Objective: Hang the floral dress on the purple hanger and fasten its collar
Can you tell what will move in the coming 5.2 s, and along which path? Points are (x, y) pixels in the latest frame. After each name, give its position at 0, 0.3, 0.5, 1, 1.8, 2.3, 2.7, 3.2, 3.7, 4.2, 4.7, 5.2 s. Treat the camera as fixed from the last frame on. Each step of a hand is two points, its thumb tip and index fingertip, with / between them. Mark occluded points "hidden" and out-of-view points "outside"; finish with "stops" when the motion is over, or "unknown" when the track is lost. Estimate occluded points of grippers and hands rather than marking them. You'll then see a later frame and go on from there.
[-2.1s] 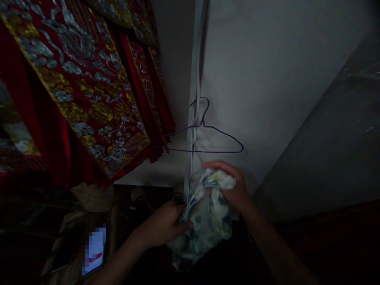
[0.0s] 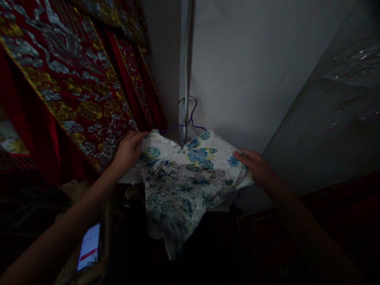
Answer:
white floral dress: (184, 180) (201, 174) (181, 207) (174, 210) (190, 177) (187, 171) (186, 172) (190, 170) (184, 178) (184, 180) (183, 180) (193, 176)
purple wire hanger: (190, 141) (208, 130) (182, 168) (159, 182) (185, 137) stops
left hand: (141, 140)/(150, 133) (173, 142)/(174, 124) (184, 166)/(190, 160) (152, 160)/(151, 163) (181, 199)/(186, 197) (184, 205)/(189, 202) (185, 203)/(188, 198) (187, 134)/(192, 132) (184, 141)/(187, 140) (184, 147)/(187, 149) (191, 154)/(194, 157) (175, 143)/(168, 127)
right hand: (231, 148)/(226, 152) (248, 161)/(243, 162) unknown

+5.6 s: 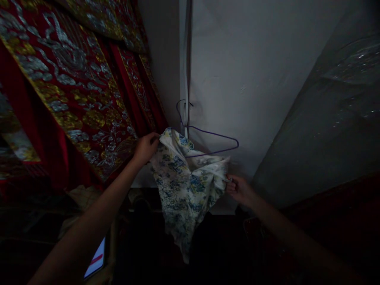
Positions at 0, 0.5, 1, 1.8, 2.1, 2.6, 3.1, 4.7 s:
white floral dress: (185, 184) (162, 198) (162, 217) (185, 214) (171, 215) (177, 198) (183, 187) (186, 179)
left hand: (159, 141)/(163, 139) (140, 164)/(140, 171) (168, 192)/(168, 204) (164, 197)/(161, 206) (148, 176)/(148, 184) (138, 190)/(146, 191) (145, 163)/(152, 154) (161, 138)/(157, 146)
right hand: (224, 180)/(230, 183) (186, 178)/(187, 185) (169, 185)/(163, 190) (200, 170)/(205, 169) (198, 216)/(195, 208) (197, 161)/(192, 159) (201, 165)/(200, 168) unknown

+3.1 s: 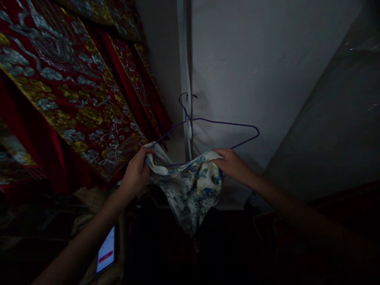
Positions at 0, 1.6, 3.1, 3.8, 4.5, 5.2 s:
white floral dress: (189, 187) (192, 178) (186, 192) (173, 183) (178, 185) (182, 184)
purple wire hanger: (195, 141) (191, 136) (207, 149) (190, 144) (196, 142) (196, 142)
left hand: (147, 162)/(154, 152) (162, 134)/(159, 144) (153, 175)/(165, 173) (167, 205)/(163, 196) (175, 219)/(169, 208) (164, 216)/(159, 206)

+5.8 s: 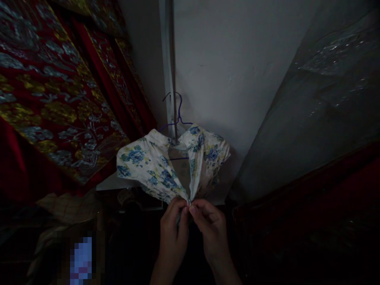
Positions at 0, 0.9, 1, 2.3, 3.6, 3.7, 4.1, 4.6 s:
white floral dress: (175, 168) (167, 178) (166, 177) (177, 178) (177, 180) (179, 182) (181, 206) (170, 228)
left hand: (186, 209)/(192, 210) (184, 211)/(189, 213) (184, 211)/(189, 214) (171, 131)/(172, 138) unknown
right hand: (192, 205)/(188, 209) (186, 145)/(186, 148) (185, 140)/(185, 143) (179, 151)/(173, 154) (178, 196)/(179, 196) (182, 200)/(182, 200) (185, 204)/(185, 211) unknown

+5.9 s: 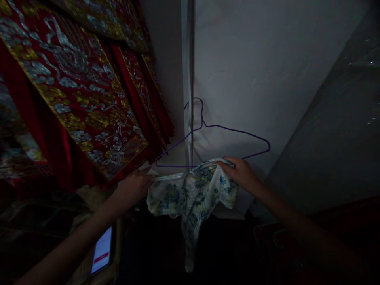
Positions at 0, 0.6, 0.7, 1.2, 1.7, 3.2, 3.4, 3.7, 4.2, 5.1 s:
white floral dress: (191, 198) (195, 198) (195, 197) (199, 200) (204, 196) (196, 189) (201, 181) (195, 204) (156, 223) (184, 177)
purple wire hanger: (207, 146) (209, 146) (209, 146) (201, 146) (198, 147) (197, 145) (202, 134) (181, 161) (150, 204) (186, 133)
left hand: (153, 183)/(156, 182) (156, 153)/(155, 157) (156, 153)/(155, 157) (172, 146)/(176, 140) (166, 145)/(168, 141) (150, 142)/(151, 148) (147, 135)/(147, 129) (162, 149)/(171, 142) (161, 205)/(157, 218) (188, 191)/(190, 171)
right hand: (218, 162)/(220, 169) (221, 171)/(227, 177) (221, 171)/(227, 177) (236, 171)/(249, 145) (252, 163)/(255, 159) (254, 142)/(241, 152) unknown

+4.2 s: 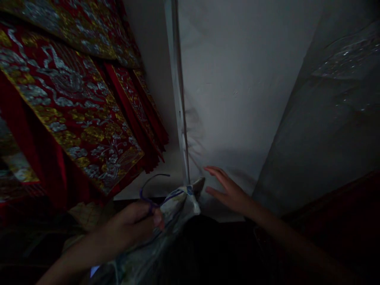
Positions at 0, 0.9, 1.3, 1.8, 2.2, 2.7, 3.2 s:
white floral dress: (157, 234) (181, 184) (192, 184) (189, 179) (190, 177) (189, 179) (192, 189)
purple wire hanger: (150, 215) (179, 142) (184, 152) stops
left hand: (162, 214)/(158, 228) (187, 198)/(187, 177) (196, 215)/(202, 215) (195, 218)/(202, 217) (197, 217)/(195, 217) (193, 206)/(196, 218) (199, 152)/(201, 158)
right hand: (207, 188)/(202, 173) (238, 132)/(234, 139) (235, 179)/(243, 172) (196, 219)/(195, 220) (199, 222)/(198, 226) (195, 225)/(194, 229) (215, 225)/(213, 225)

